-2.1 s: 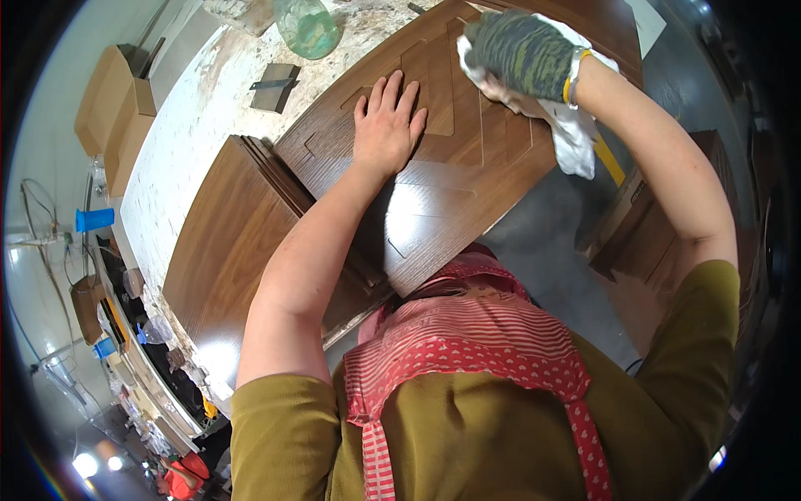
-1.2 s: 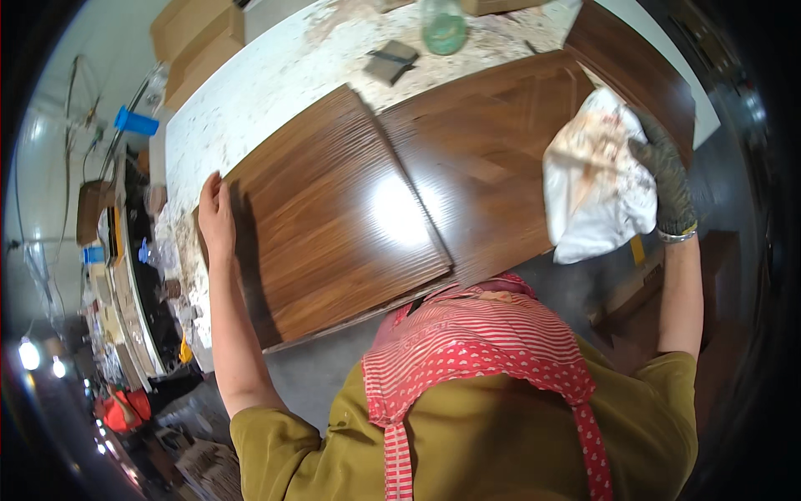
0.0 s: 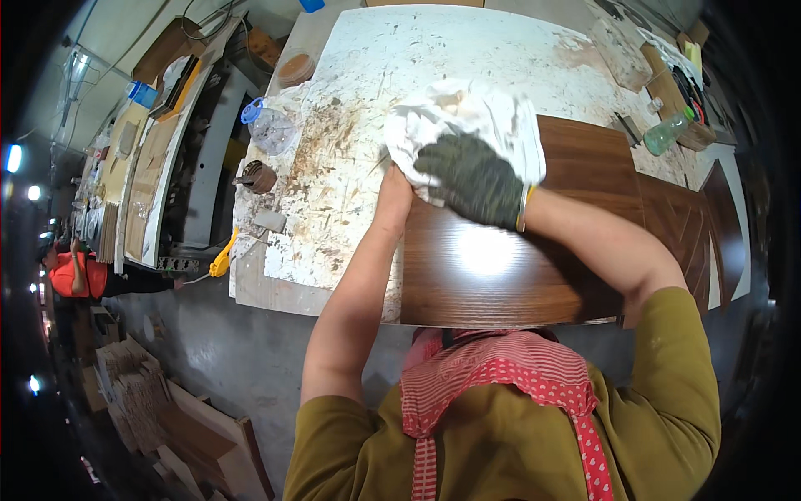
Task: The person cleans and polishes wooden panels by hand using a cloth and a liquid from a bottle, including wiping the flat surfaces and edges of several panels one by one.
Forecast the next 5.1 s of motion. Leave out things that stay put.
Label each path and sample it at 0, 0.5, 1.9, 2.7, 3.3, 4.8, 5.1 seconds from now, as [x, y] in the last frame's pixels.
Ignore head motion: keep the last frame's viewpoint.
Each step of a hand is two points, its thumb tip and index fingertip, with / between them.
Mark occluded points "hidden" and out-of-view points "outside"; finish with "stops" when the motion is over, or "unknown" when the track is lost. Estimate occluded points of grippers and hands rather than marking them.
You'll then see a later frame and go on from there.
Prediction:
stained white cloth: [466, 132] [543, 126] [447, 154] [638, 111] [592, 262] [593, 219] [654, 265]
brown wooden panel with grooved face: [519, 232] [520, 220] [507, 233] [531, 219] [523, 206] [492, 219] [535, 192]
left hand: [402, 151]/[409, 148] [406, 153]/[410, 144] [394, 204]/[397, 188] [494, 186]/[491, 147] [491, 170]/[485, 137] [520, 120]/[499, 112] [534, 79]/[509, 75]
right hand: [436, 179]/[422, 152] [553, 132]/[551, 105] [455, 134]/[444, 118] [626, 141]/[623, 108] [592, 328]/[579, 311] [537, 258]/[542, 230] [624, 285]/[637, 259]

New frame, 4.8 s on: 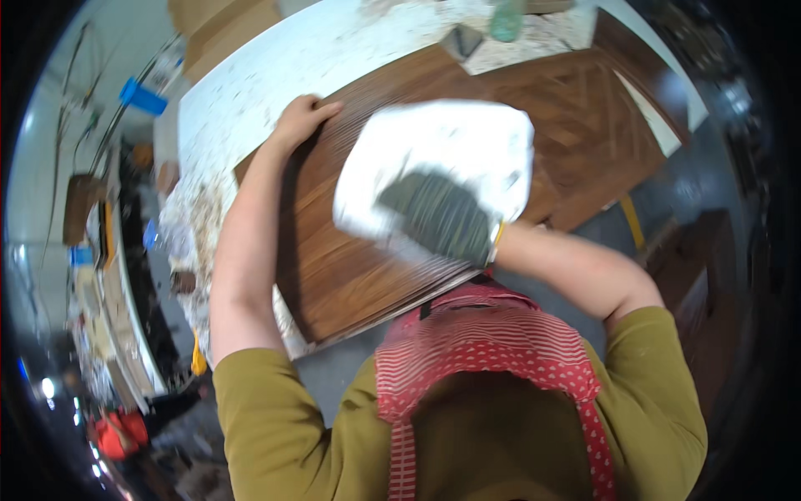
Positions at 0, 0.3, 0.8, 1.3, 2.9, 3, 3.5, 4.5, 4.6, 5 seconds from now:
stained white cloth: [436, 157] [541, 158] [589, 137] [548, 96] [439, 48] [501, 64] [492, 78] [498, 80] [505, 138] [506, 161]
brown wooden panel with grooved face: [369, 207] [372, 166] [407, 171] [396, 190] [410, 184] [404, 179] [395, 186] [385, 184] [383, 178] [427, 144]
left hand: [339, 105]/[324, 109] [311, 69]/[295, 80] [400, 241]/[403, 235] [396, 159]/[375, 125] [429, 186]/[426, 148] [434, 185]/[428, 147] [437, 183]/[431, 144] [441, 184]/[434, 148] [433, 172]/[431, 148] [459, 40]/[436, 36]
right hand: [391, 232]/[388, 201] [514, 200]/[515, 164] [597, 119]/[601, 97] [558, 114]/[549, 84] [460, 87]/[455, 68] [501, 46]/[493, 35] [479, 75]/[474, 51] [513, 83]/[497, 65] [534, 183]/[501, 147] [498, 226]/[479, 200]

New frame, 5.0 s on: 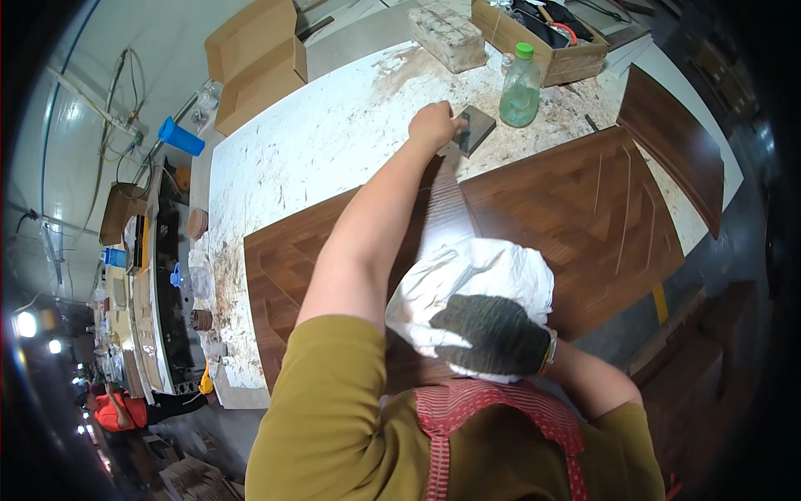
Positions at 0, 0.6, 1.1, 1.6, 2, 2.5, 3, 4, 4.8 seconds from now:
stained white cloth: [473, 291] [466, 282] [463, 293] [455, 269] [450, 259] [449, 259] [450, 259] [449, 266] [447, 267]
brown wooden panel with grooved face: [394, 269] [336, 282] [355, 289] [357, 293] [357, 290] [362, 291] [360, 288] [353, 285] [352, 285]
thin black scraper blade: [464, 130] [443, 91] [365, 177] [297, 209] [283, 219] [352, 197] [360, 198] [247, 233] [260, 230]
left hand: [467, 126]/[446, 118] [445, 92]/[437, 94] [368, 173]/[368, 168] [310, 207]/[301, 203] [303, 220]/[298, 220] [345, 210]/[338, 206] [349, 211]/[343, 210] [248, 239]/[244, 243] [257, 234]/[255, 234]
right hand: [447, 355]/[436, 328] [452, 348]/[444, 320] [453, 350]/[445, 320] [418, 296]/[416, 269] [416, 285]/[411, 254] [417, 284]/[410, 259] [415, 284]/[405, 260] [421, 279]/[416, 254] [431, 275]/[421, 256]

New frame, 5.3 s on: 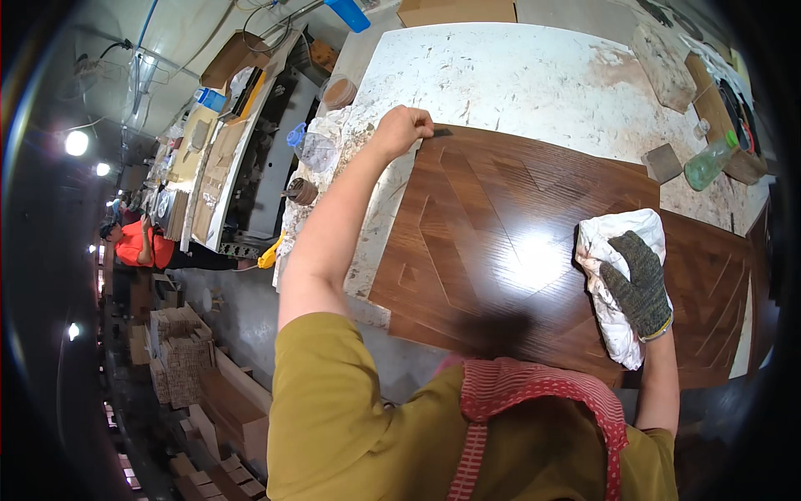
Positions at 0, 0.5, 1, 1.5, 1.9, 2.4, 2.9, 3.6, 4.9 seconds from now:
stained white cloth: [619, 276] [619, 275] [620, 275] [620, 275] [622, 276] [619, 277] [616, 282] [659, 229] [682, 217]
brown wooden panel with grooved face: [519, 240] [510, 244] [499, 256] [498, 264] [501, 261] [508, 254] [531, 261] [537, 248] [538, 262]
thin black scraper blade: [438, 133] [433, 212] [408, 203] [407, 227] [409, 164] [434, 160] [488, 206] [519, 200] [432, 144]
left hand: [428, 136]/[428, 133] [419, 206]/[419, 203] [400, 201]/[399, 201] [401, 227]/[398, 225] [402, 171]/[395, 168] [432, 171]/[428, 168] [490, 196]/[484, 193] [505, 203]/[499, 201] [424, 134]/[420, 131]
right hand: [605, 276]/[610, 251] [611, 269]/[617, 243] [614, 262]/[618, 239] [614, 260]/[618, 238] [612, 261]/[619, 239] [611, 266]/[614, 244] [615, 267]/[620, 239] [654, 168]/[659, 149] [706, 180]/[706, 162]

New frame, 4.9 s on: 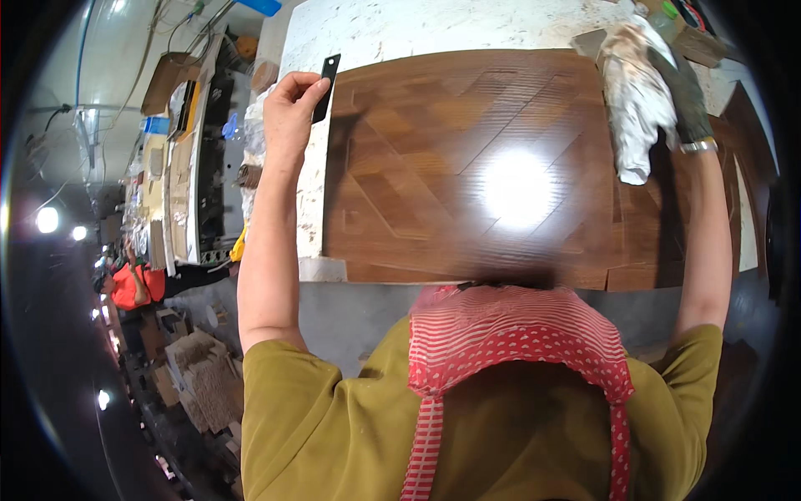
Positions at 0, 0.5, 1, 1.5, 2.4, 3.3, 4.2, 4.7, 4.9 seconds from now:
stained white cloth: [636, 98] [658, 216] [696, 209] [579, 80] [481, 97] [341, 117] [298, 120] [339, 120] [337, 163]
brown wooden panel with grooved face: [473, 169] [545, 124] [545, 124] [450, 159] [425, 165] [470, 167] [458, 168] [459, 172] [460, 176]
thin black scraper blade: [325, 86] [576, 28] [591, 44] stops
left hand: [323, 82]/[320, 81] [568, 29]/[564, 19] [472, 56]/[469, 38] [508, 238]/[519, 187] [513, 240]/[525, 192] [341, 127]/[332, 126] [323, 113]/[313, 107] [352, 108]/[338, 94] [351, 186]/[346, 168]
right hand: [650, 54]/[646, 37] [692, 211]/[694, 196] [731, 195]/[732, 181] [544, 40]/[547, 39] [445, 129]/[442, 101] [544, 60]/[549, 41] [536, 61]/[547, 40] [536, 60]/[544, 38] [543, 64]/[550, 41]

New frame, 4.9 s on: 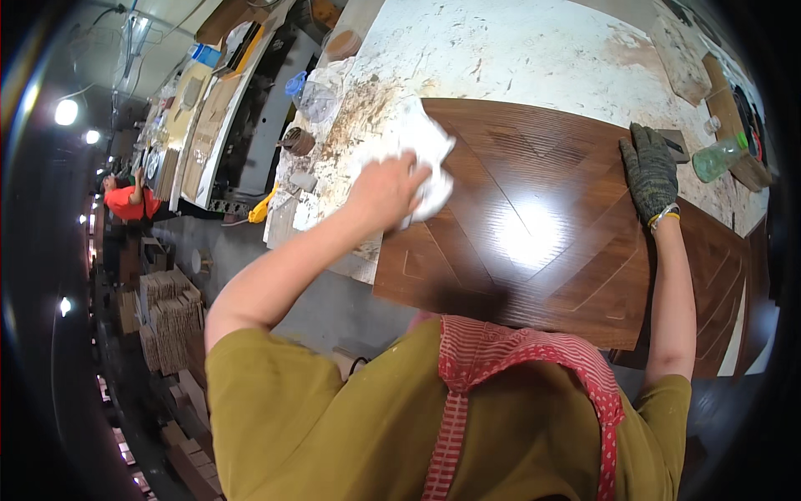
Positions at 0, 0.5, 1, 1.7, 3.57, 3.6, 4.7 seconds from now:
stained white cloth: [411, 165] [423, 294] [493, 199] [485, 202] [631, 360] [640, 340] [658, 369]
brown wooden panel with grooved face: [519, 219] [522, 214] [479, 253] [511, 222] [533, 219] stops
left hand: [416, 194]/[419, 174] [405, 294]/[407, 281] [390, 118]/[402, 99] [444, 131]/[437, 118] [594, 236]/[607, 200] [594, 237]/[608, 202] [577, 286]/[604, 256]
right hand: [626, 145]/[638, 126] [629, 142]/[639, 125] [529, 152]/[524, 141] [435, 229]/[421, 190] [640, 298]/[651, 275] [645, 290]/[655, 267] [658, 356]/[680, 343]

